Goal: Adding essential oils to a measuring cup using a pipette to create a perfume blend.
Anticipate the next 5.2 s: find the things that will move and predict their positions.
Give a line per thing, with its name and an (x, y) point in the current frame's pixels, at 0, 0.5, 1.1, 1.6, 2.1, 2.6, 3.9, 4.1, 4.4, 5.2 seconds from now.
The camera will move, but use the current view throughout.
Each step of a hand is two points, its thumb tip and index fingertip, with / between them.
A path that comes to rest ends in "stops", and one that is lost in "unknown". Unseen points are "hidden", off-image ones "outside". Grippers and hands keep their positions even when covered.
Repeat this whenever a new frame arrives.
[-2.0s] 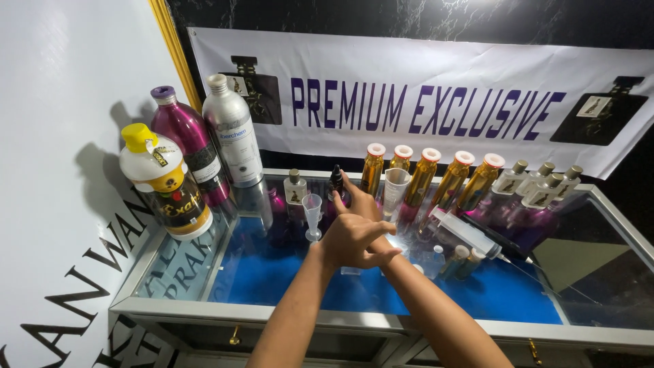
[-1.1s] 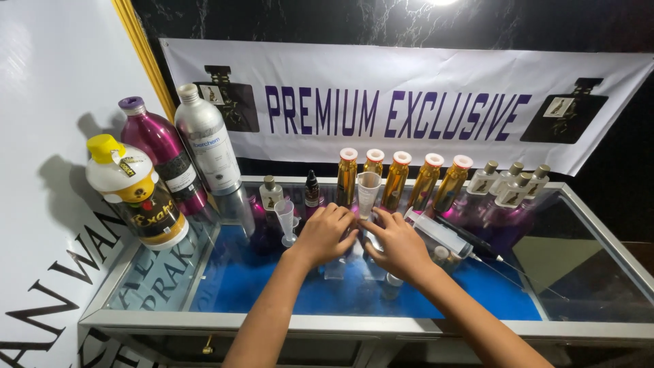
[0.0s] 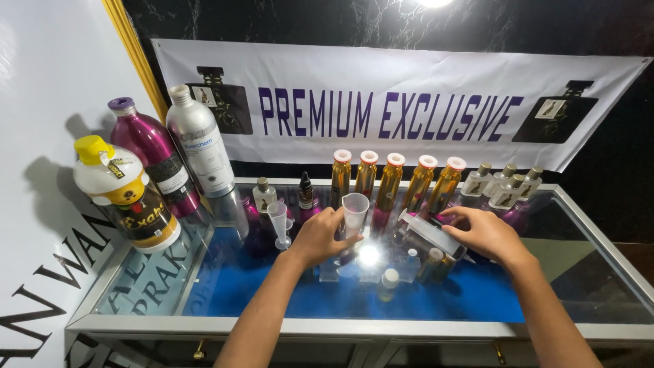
black handheld electric mixer: (460, 235) (454, 228) (396, 207) (431, 193) (470, 189) (468, 188) (438, 192) (438, 192) (436, 192) (430, 193)
left hand: (361, 241)/(342, 228) (363, 238)/(344, 223) (362, 237)/(344, 222) (351, 233)/(348, 216) (349, 228)/(346, 212) (345, 228)/(345, 211) (349, 227)/(349, 207) stops
right hand: (445, 229)/(443, 217) (445, 226)/(440, 212) (393, 182)/(376, 181) (448, 174)/(429, 168) (494, 181)/(482, 180) (496, 180)/(483, 173) (464, 181)/(456, 176) (462, 180)/(454, 175) (462, 182)/(455, 177) (453, 182)/(447, 178)

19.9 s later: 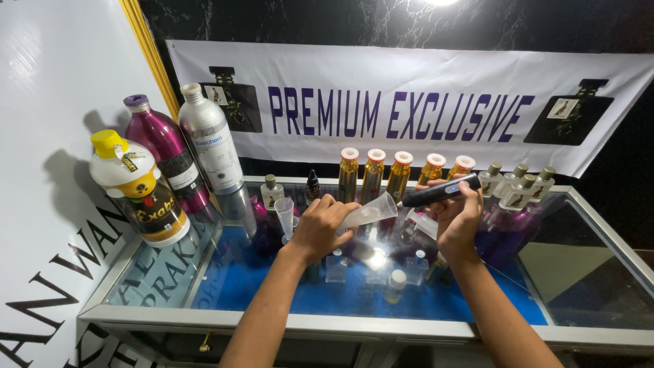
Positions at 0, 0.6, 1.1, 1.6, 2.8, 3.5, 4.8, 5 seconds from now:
large clear plastic measuring cup: (371, 212) (372, 211) (372, 211) (373, 211) (367, 206) (355, 208) stops
black handheld electric mixer: (441, 192) (442, 192) (441, 191) (441, 191) (485, 189) (448, 198) (450, 216) (453, 217)
right hand: (466, 183)/(459, 178) (466, 183)/(459, 178) (466, 182)/(458, 179) (465, 182)/(459, 178) (512, 181)/(503, 174) (460, 173)/(442, 163) (433, 212)/(445, 201) (436, 217)/(448, 205)

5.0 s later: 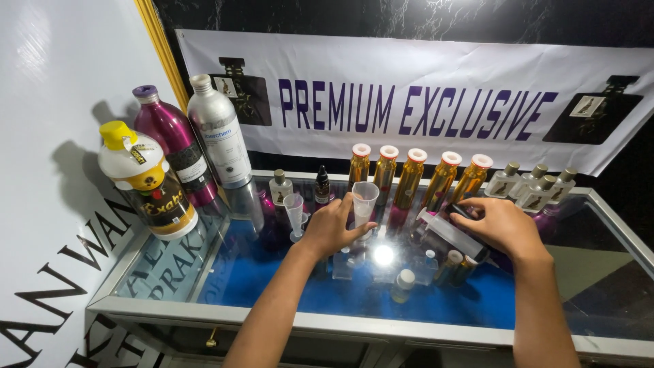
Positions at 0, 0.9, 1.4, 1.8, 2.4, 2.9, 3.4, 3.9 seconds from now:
black handheld electric mixer: (469, 217) (480, 238) stops
left hand: (373, 228)/(355, 204) (372, 228)/(354, 203) (373, 226)/(351, 213) (372, 221)/(346, 216) (374, 220)/(346, 223) (387, 251)/(365, 244) (407, 279)/(388, 265) (411, 294)/(383, 270)
right hand: (450, 216)/(462, 203) (454, 216)/(461, 211) (390, 235)/(387, 232) (374, 246)/(365, 237) (374, 246)/(363, 239) (375, 250)/(376, 248) unknown

